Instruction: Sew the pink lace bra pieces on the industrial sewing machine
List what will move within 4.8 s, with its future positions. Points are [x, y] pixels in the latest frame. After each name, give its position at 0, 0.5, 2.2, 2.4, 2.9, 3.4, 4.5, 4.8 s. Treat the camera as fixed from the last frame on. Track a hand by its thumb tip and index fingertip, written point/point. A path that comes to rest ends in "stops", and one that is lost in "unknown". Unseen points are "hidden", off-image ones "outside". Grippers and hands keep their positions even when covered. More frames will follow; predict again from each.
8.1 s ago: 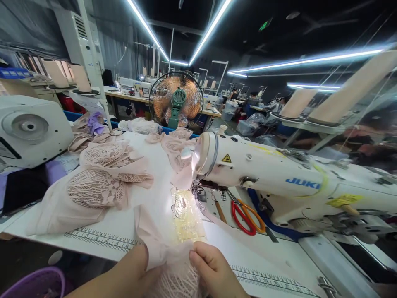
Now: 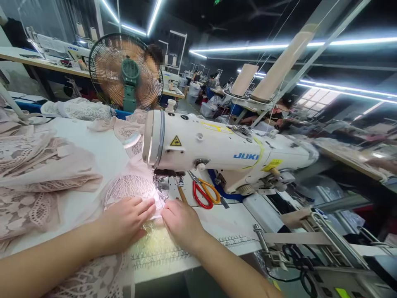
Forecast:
pink lace bra piece: [118, 236] [117, 226] [114, 216] [108, 222] [118, 214] [129, 213] [131, 210] [132, 209]
left hand: [145, 228]/[156, 210] [146, 215]/[155, 213] unknown
right hand: [168, 214]/[168, 222] [163, 218]/[164, 222] [158, 217]/[156, 201] [164, 221]/[158, 210] [140, 231]/[138, 234] [157, 224]/[151, 216] [159, 213]/[154, 202] [159, 213]/[155, 203]

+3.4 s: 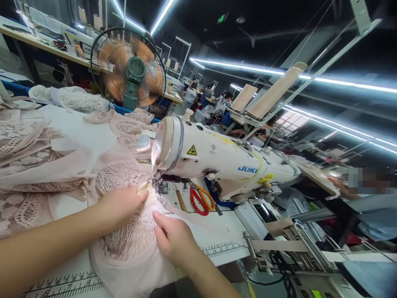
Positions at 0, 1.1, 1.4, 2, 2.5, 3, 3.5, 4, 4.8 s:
pink lace bra piece: [127, 217] [130, 213] [131, 213] [130, 211] [130, 208] [135, 206] [137, 194] [137, 187] [140, 183]
left hand: [126, 207]/[143, 194] [149, 198]/[144, 197] [150, 198]/[146, 195] [147, 194]/[148, 192] [149, 219]/[147, 205] [134, 242]/[145, 201] [121, 210]/[132, 176] [124, 191]/[135, 168] [129, 177]/[138, 160]
right hand: [157, 229]/[150, 220] [159, 218]/[153, 206] [159, 217]/[153, 207] [158, 214]/[154, 200] [156, 212]/[154, 201] [168, 229]/[157, 212] [168, 221]/[155, 201] [166, 227]/[155, 195] [168, 229]/[154, 204]

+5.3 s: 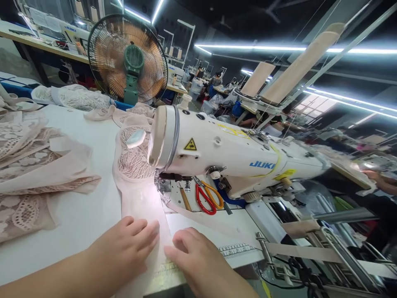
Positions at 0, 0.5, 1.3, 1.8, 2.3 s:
pink lace bra piece: [138, 174] [136, 167] [134, 155] [134, 152] [132, 147]
left hand: [148, 262]/[157, 245] [143, 251]/[154, 235] [138, 218]/[151, 215] [143, 230]/[155, 215] [134, 199]/[153, 202]
right hand: [182, 263]/[172, 260] [179, 255]/[167, 252] [169, 229]/[160, 221] [166, 225]/[155, 209] [163, 218]/[156, 198]

